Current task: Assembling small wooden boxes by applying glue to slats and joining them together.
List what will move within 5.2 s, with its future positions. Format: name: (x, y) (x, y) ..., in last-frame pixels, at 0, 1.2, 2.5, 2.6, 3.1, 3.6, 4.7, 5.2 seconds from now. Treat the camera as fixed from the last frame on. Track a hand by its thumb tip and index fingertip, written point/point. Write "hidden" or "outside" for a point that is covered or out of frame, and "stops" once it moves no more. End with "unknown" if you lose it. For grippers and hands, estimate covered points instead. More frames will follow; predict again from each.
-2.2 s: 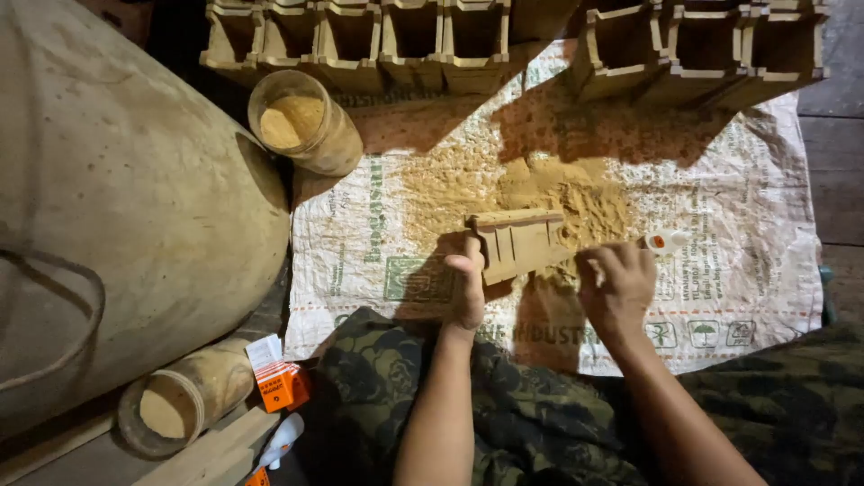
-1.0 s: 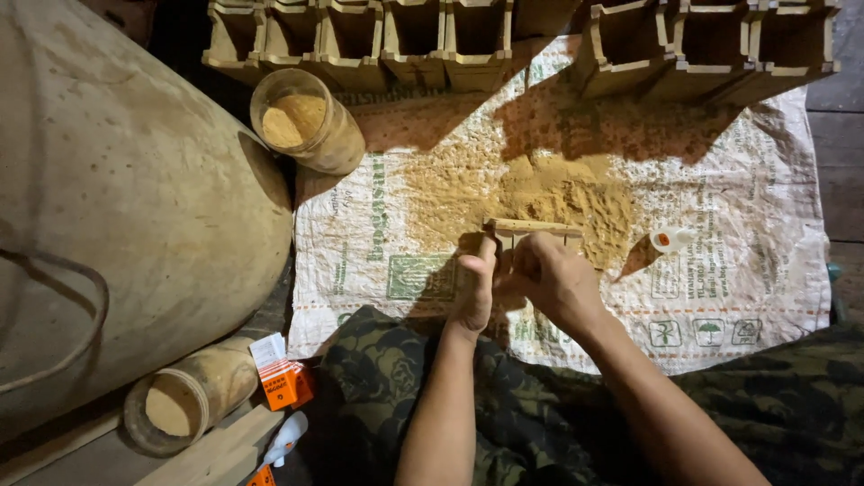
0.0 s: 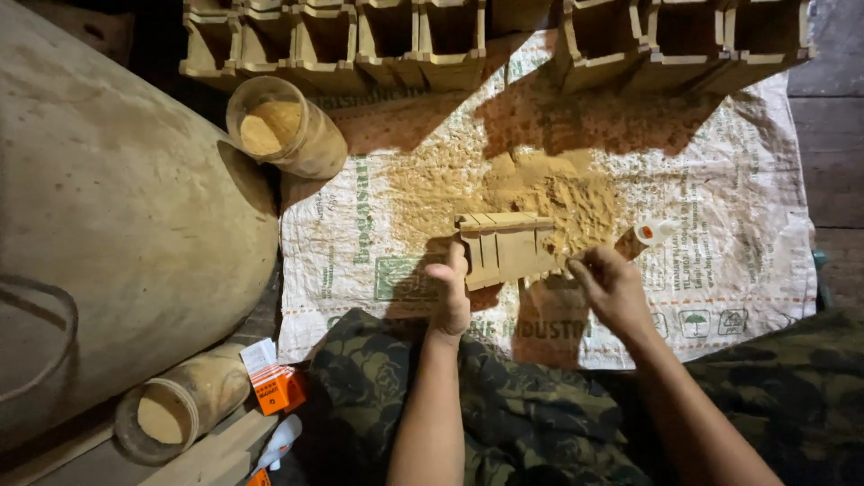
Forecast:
left hand: (429, 268)/(458, 234) (439, 274)/(467, 238) (445, 268)/(473, 236) (443, 268)/(473, 231) (452, 271)/(472, 236) (440, 274)/(468, 240) stops
right hand: (568, 271)/(572, 269) (560, 277)/(572, 252) (552, 279)/(558, 261) (544, 288)/(559, 262) (564, 261)/(571, 243) (567, 256)/(580, 243) (544, 274)/(573, 234) (524, 290)/(526, 283)

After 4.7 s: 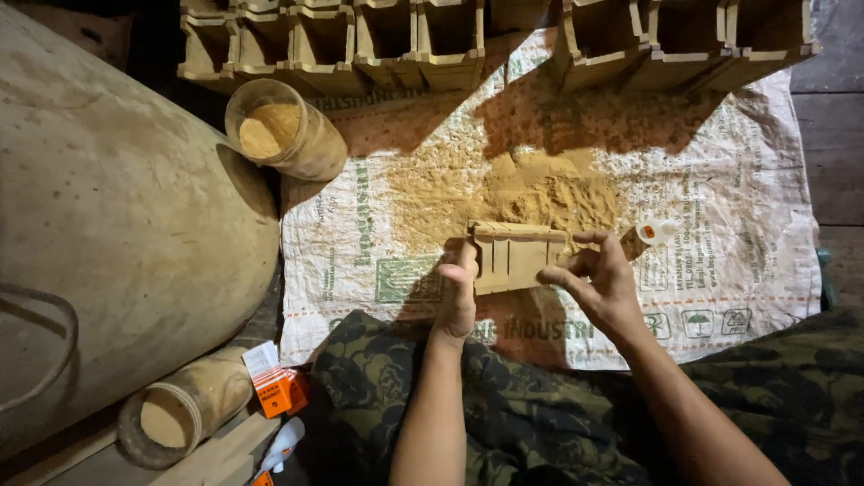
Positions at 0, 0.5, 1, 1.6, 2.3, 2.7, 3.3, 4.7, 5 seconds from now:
small slotted wooden box: (517, 258) (510, 249) (497, 237) (495, 236) (498, 240) (500, 240) (505, 242) stops
small white glue bottle: (655, 232) (655, 232) (655, 232) (655, 232) (560, 272) (515, 301) (507, 307) (506, 309) (513, 306)
left hand: (447, 273)/(473, 241) (441, 271)/(472, 239) (471, 255)/(503, 223) (418, 264)/(461, 213) (418, 263)/(452, 219) (411, 265)/(454, 214) (419, 270)/(466, 221) (422, 267)/(468, 220) (418, 263)/(469, 219)
right hand: (546, 274)/(576, 233) (526, 290)/(528, 283) (501, 277)/(506, 227) (638, 246)/(692, 234) (546, 283)/(562, 266) (519, 308)/(522, 294) (518, 311)/(514, 304) (518, 314)/(510, 307) (523, 313)/(518, 305)

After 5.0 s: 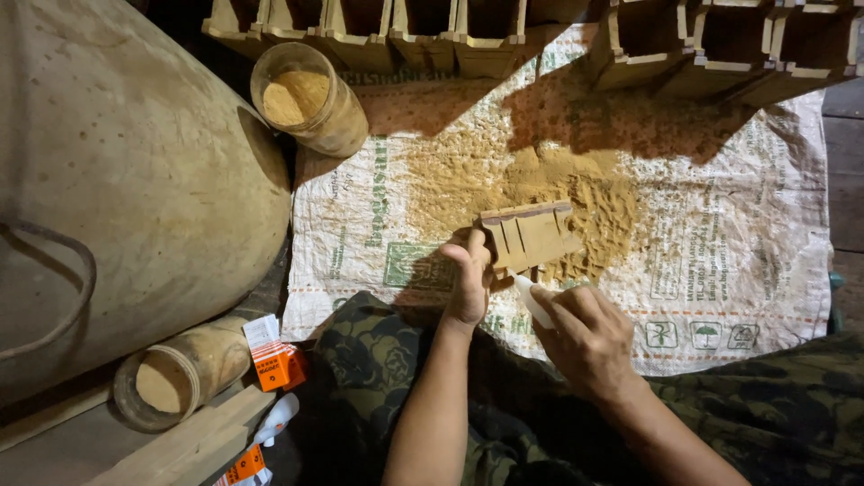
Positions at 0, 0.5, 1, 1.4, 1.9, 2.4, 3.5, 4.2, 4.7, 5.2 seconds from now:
small slotted wooden box: (529, 236) (529, 237) (528, 239) (527, 238) (524, 238) (521, 239) (488, 232) (497, 223) (513, 222) (511, 222)
small white glue bottle: (533, 300) (546, 296) (559, 291) (565, 287) (579, 283) (589, 281) (668, 250) (680, 252) (703, 264) (726, 279)
left hand: (439, 247)/(490, 209) (442, 254)/(498, 211) (440, 254)/(494, 209) (443, 258)/(486, 220) (443, 264)/(484, 229) (441, 262)/(476, 233) (483, 278)/(459, 235) (524, 264)/(504, 228) (535, 250)/(514, 219) (531, 254)/(510, 214)
right hand: (540, 307)/(537, 299) (554, 302)/(549, 296) (564, 298)/(560, 290) (569, 295)/(567, 286) (582, 288)/(578, 281) (589, 284)/(588, 276) (650, 253)/(668, 247) (652, 257)/(670, 241) (673, 268)/(692, 253) (689, 283)/(705, 268)

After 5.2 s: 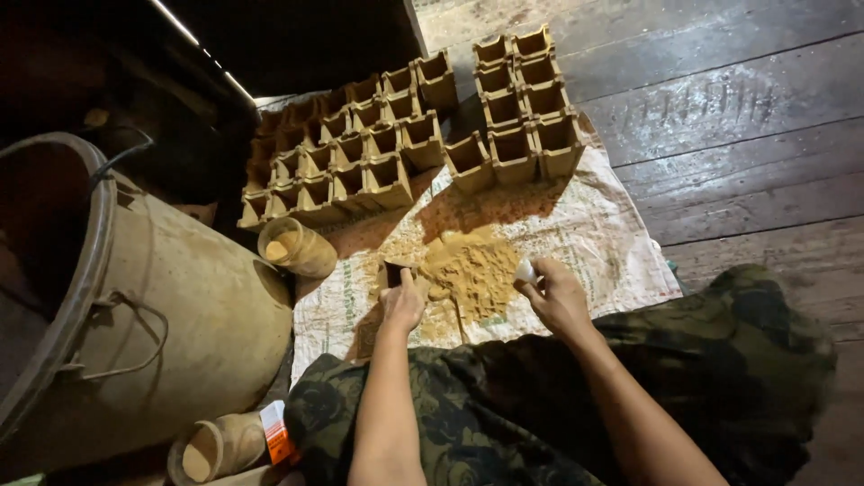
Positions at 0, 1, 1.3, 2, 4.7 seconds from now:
small slotted wooden box: (401, 277) (406, 256) (393, 248) (392, 256) (397, 264)
small white glue bottle: (527, 271) (501, 255) (495, 222) (583, 170) (517, 268)
left hand: (415, 292)/(404, 274) (419, 274)/(410, 252) (414, 259)/(404, 245) (405, 281)/(403, 250) (403, 288)/(408, 270)
right hand: (516, 283)/(528, 272) (507, 266)/(527, 262) (510, 224)/(530, 226) (618, 174)/(646, 180) unknown

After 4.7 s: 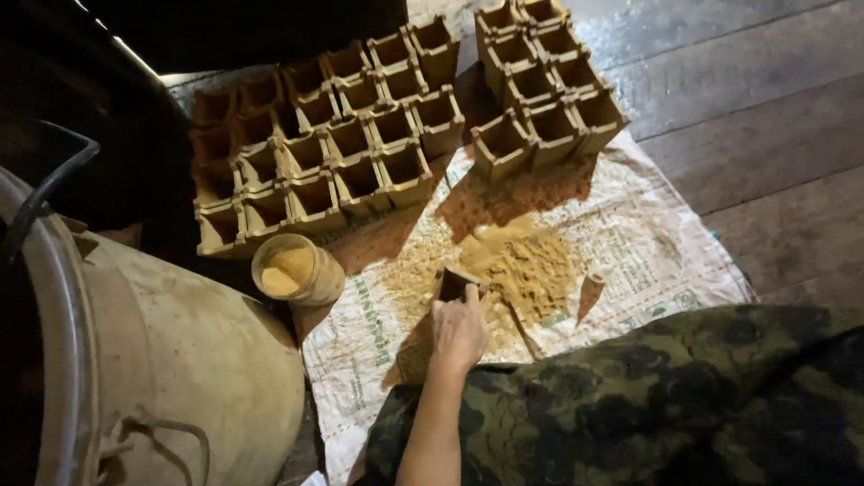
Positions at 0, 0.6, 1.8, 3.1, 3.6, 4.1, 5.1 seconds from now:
small slotted wooden box: (460, 285) (449, 281) (445, 341) (480, 332) (493, 329) (489, 326) (512, 336)
left hand: (477, 313)/(472, 289) (473, 296)/(461, 287) (457, 351)/(428, 347) (424, 358)/(444, 332) (438, 338)/(460, 316) (465, 343)/(445, 323) (512, 377)/(503, 365)

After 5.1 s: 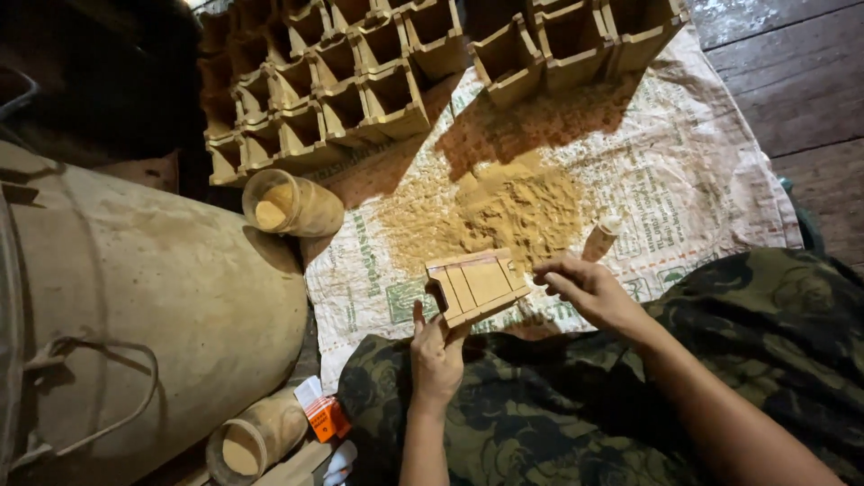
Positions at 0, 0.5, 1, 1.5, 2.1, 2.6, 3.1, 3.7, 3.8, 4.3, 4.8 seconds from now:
small slotted wooden box: (477, 285) (456, 257) (463, 256) (463, 253) (473, 257) stops
left hand: (469, 325)/(462, 313) (457, 291)/(444, 278) (436, 283)/(431, 271) (461, 292)/(427, 259) (476, 290)/(446, 247) (481, 292)/(452, 249) (470, 295)/(444, 259) stops
right hand: (548, 273)/(533, 267) (545, 275)/(546, 267) (536, 249)/(530, 232) (522, 248)/(520, 242) (501, 272)/(505, 253) (508, 266)/(514, 243) (526, 255)/(529, 240) (508, 257)/(513, 251) (505, 262)/(514, 247) (512, 268)/(521, 244) (533, 253)/(539, 253)

